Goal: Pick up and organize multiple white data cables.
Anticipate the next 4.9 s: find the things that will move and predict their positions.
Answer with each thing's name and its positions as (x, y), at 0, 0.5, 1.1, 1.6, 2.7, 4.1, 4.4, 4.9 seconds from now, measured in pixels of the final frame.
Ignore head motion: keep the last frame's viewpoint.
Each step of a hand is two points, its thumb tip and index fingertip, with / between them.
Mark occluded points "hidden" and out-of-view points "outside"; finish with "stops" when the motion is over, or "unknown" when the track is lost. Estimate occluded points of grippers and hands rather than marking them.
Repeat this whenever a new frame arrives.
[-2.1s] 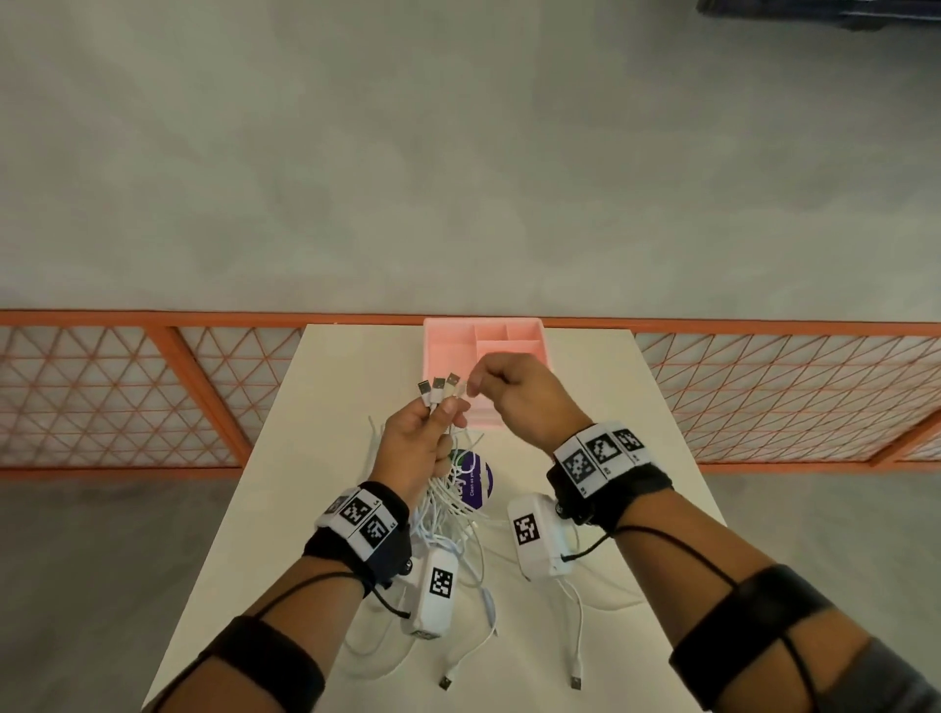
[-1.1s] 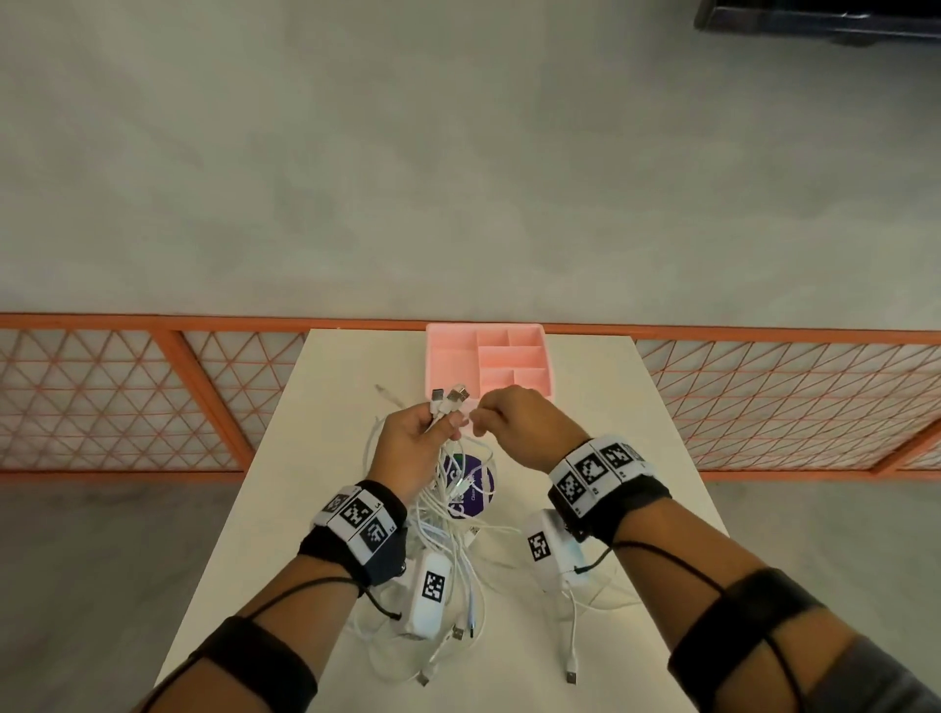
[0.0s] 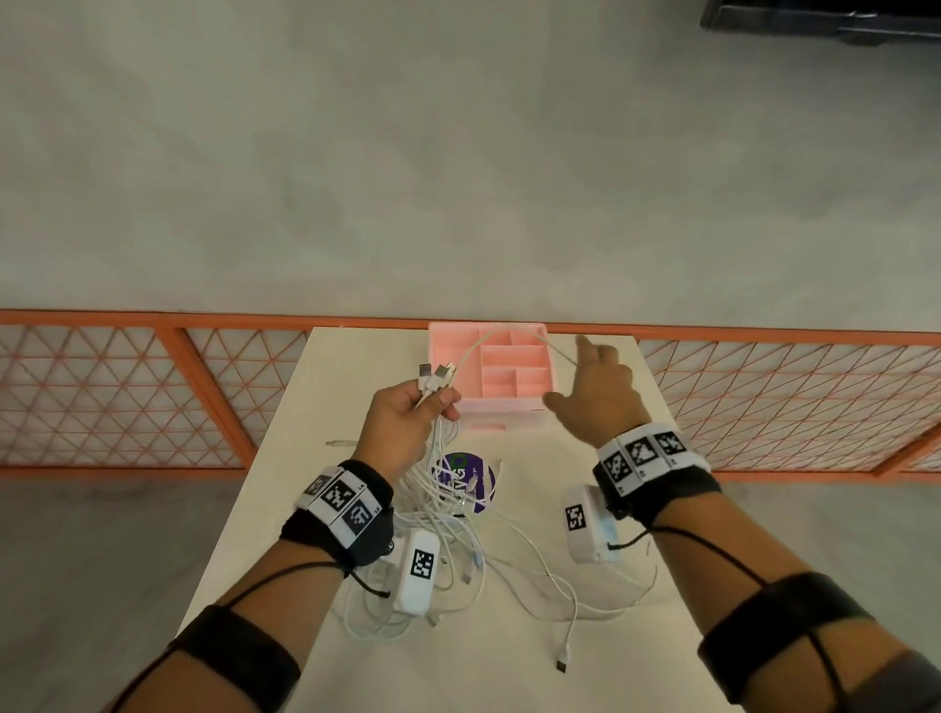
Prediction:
bundle of white data cables: (435, 492) (443, 506) (436, 502) (457, 506) (437, 497) (463, 514) (455, 511) (473, 509)
left hand: (442, 391)/(454, 403) (452, 413)/(462, 427) (405, 403)/(422, 421) (430, 380)/(435, 391) (317, 336)/(325, 344) (436, 418)/(447, 430) (427, 409)/(441, 424) (472, 394)/(488, 401)
right hand: (550, 396)/(579, 347) (476, 346)/(480, 365) (652, 307)/(631, 312) (713, 453)/(754, 449) (650, 524)/(679, 557) (652, 479)/(641, 497) (537, 541)/(534, 533) (500, 390)/(501, 412)

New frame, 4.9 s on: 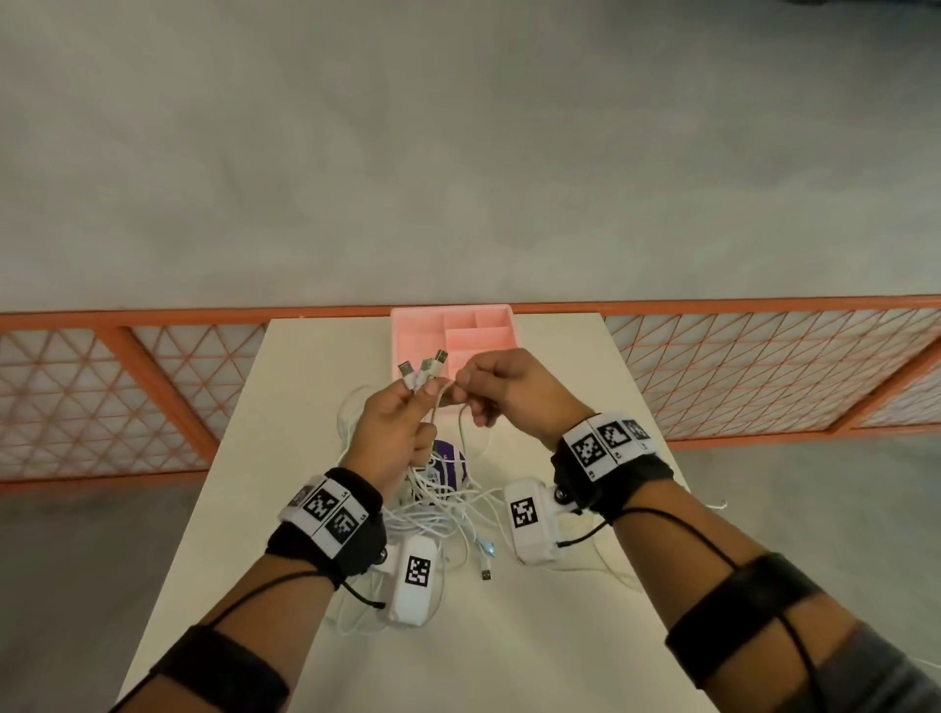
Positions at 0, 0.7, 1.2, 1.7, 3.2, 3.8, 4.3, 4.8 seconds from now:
bundle of white data cables: (437, 500) (422, 504) (428, 498) (428, 509) (436, 516) (435, 510) (426, 517) (431, 519)
left hand: (431, 382)/(449, 388) (419, 437)/(430, 449) (414, 377)/(429, 385) (424, 407)/(437, 418) (474, 458)/(489, 476) (442, 414)/(464, 423) (425, 420)/(445, 430) (418, 417)/(444, 428)
right hand: (460, 376)/(461, 399) (563, 225)/(552, 245) (535, 425)/(525, 429) (558, 316)/(544, 333) (600, 305)/(575, 314) (513, 415)/(529, 463) (476, 424)/(475, 442) (457, 433)/(438, 425)

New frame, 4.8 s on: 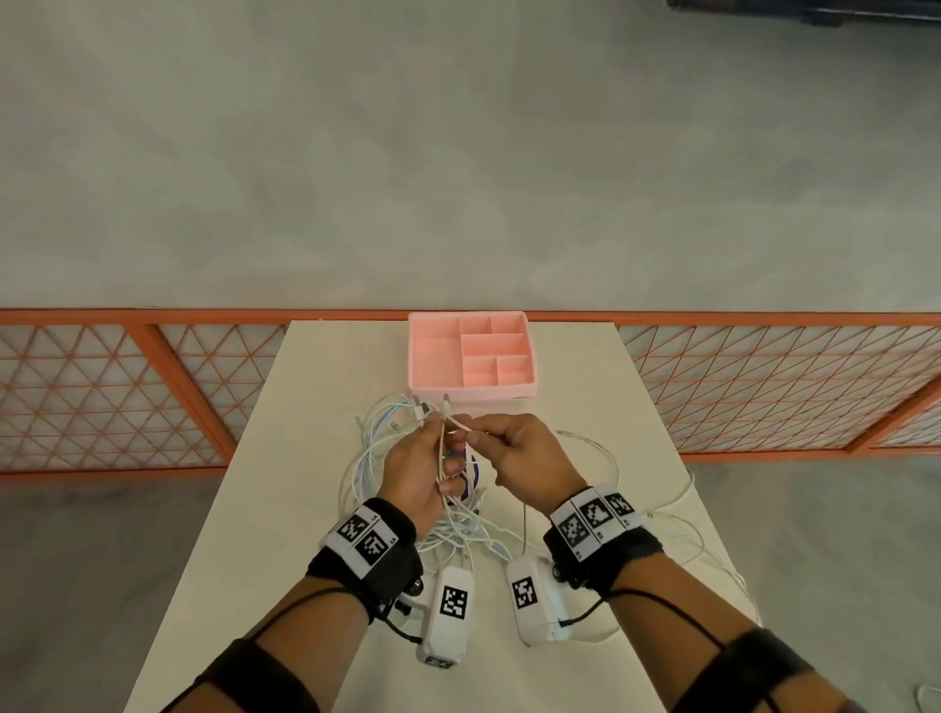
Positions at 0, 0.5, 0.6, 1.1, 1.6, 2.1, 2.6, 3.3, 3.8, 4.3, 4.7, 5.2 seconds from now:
bundle of white data cables: (445, 515) (447, 510) (449, 509) (447, 507) (448, 515) (433, 480) (428, 488) (436, 516) (442, 517) (414, 501) (419, 516) (414, 522)
left hand: (435, 415)/(460, 427) (432, 416)/(457, 428) (439, 420)/(460, 433) (479, 440)/(488, 451) (487, 453)/(493, 442) (386, 348)/(394, 367) (280, 325)/(292, 345) (396, 404)/(403, 426) (425, 416)/(429, 435) (407, 464)/(427, 474) (362, 460)/(373, 477) (380, 465)/(388, 485)
right hand: (473, 432)/(454, 424) (472, 490)/(464, 498) (474, 498)/(469, 505) (458, 409)/(443, 404) (471, 416)/(447, 417) (463, 488)/(490, 523) (676, 478)/(688, 507) (718, 577)/(725, 575) (492, 523)/(482, 487) (412, 525)/(418, 508) (481, 529)/(503, 587) (464, 520)/(472, 530)

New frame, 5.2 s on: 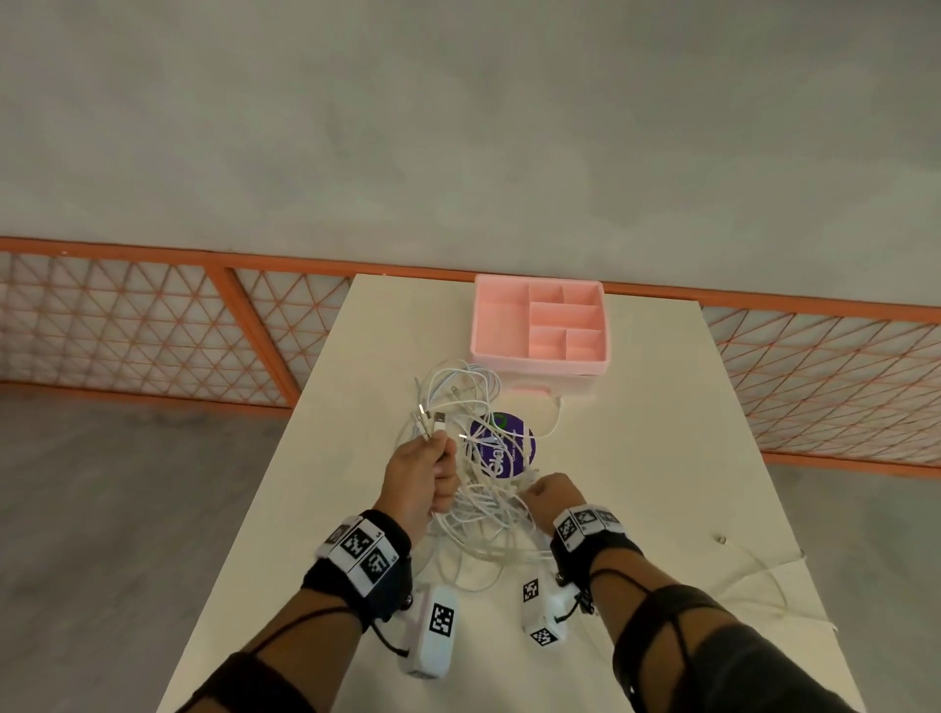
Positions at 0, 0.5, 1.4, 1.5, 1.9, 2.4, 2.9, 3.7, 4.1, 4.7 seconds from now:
bundle of white data cables: (470, 492) (486, 474) (494, 480) (493, 485) (514, 461) (515, 477) (517, 488) (514, 489) (506, 488) (508, 479)
left hand: (442, 433)/(449, 454) (448, 384)/(468, 400) (490, 419)/(505, 441) (485, 407)/(505, 425) (530, 312)/(557, 315) (537, 366)/(558, 371) (520, 401)/(541, 405) (510, 368)/(536, 395) (488, 351)/(505, 395) (493, 353)/(512, 376)
right hand: (519, 496)/(527, 507) (578, 345)/(576, 349) (823, 116)/(838, 102) (746, 169)/(772, 135) (576, 328)/(575, 291) (566, 341)/(563, 333) (536, 398)/(531, 396) (543, 395)/(527, 386) (517, 457)/(517, 471) (596, 426)/(568, 421)

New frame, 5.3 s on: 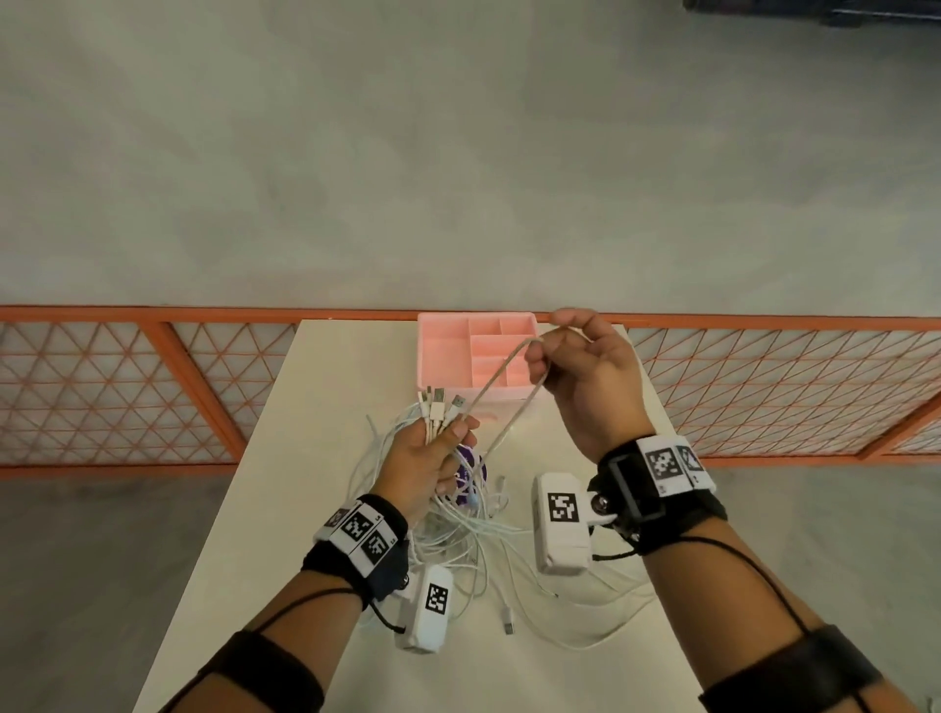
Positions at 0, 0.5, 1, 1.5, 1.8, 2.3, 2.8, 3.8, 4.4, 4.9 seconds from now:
bundle of white data cables: (453, 507) (456, 513) (448, 515) (450, 514) (453, 516) (452, 518) (446, 521) (452, 491) (445, 488) (444, 529)
left hand: (460, 423)/(474, 427) (464, 426)/(476, 434) (469, 439)/(471, 446) (444, 444)/(442, 447) (457, 430)/(456, 439) (456, 449)/(453, 449) (416, 423)/(433, 442) (400, 342)/(422, 369) (355, 375)/(374, 396) (420, 438)/(424, 447)
right hand: (544, 350)/(548, 325) (511, 441)/(492, 439) (490, 426)/(490, 449) (609, 281)/(589, 284) (595, 396)/(587, 360) (500, 345)/(490, 367) (715, 310)/(698, 292) (505, 498)/(536, 521) (780, 464)/(799, 497) (690, 588)/(694, 567)

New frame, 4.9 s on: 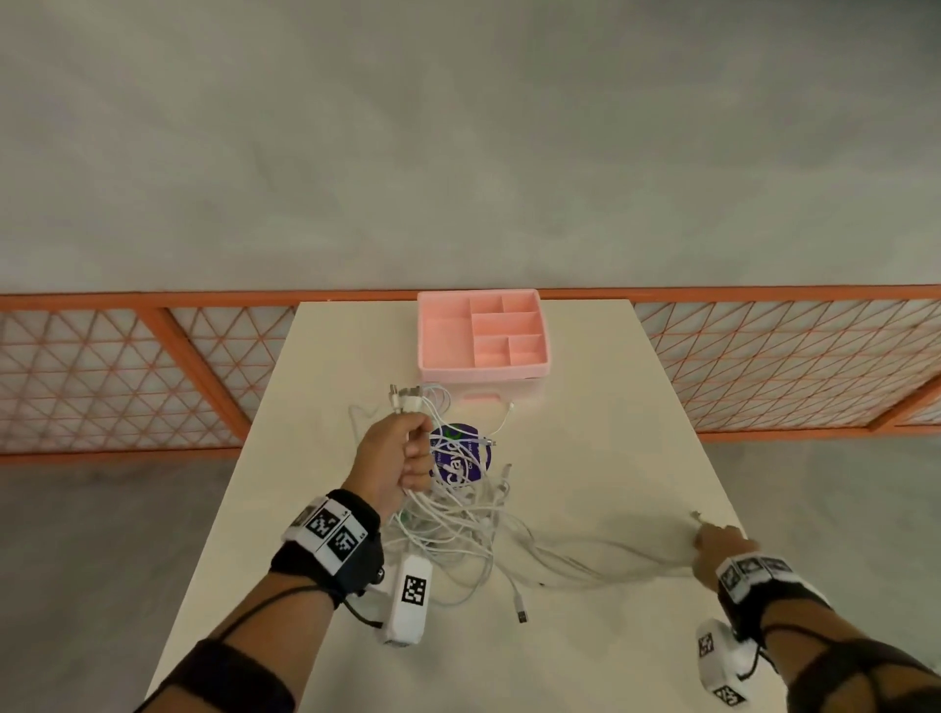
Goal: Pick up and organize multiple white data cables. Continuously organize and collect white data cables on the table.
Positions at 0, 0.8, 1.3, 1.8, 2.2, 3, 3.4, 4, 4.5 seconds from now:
bundle of white data cables: (448, 512) (449, 504) (461, 503) (436, 479) (448, 504) (443, 511) (456, 504) (454, 502) (448, 495)
left hand: (422, 421)/(425, 431) (459, 457)/(466, 458) (474, 446)/(484, 452) (357, 379)/(363, 391) (435, 451)/(422, 471) (441, 446)/(430, 470) (436, 430)/(442, 443) (431, 438)/(447, 447) (412, 419)/(435, 422)
right hand: (698, 565)/(702, 544) (444, 419)/(433, 383) (456, 405)/(447, 378) (543, 488)/(569, 514) (634, 580)/(648, 564) (479, 537)/(484, 541) (512, 384)/(526, 433) (526, 350)/(515, 368) (482, 439)/(471, 457)

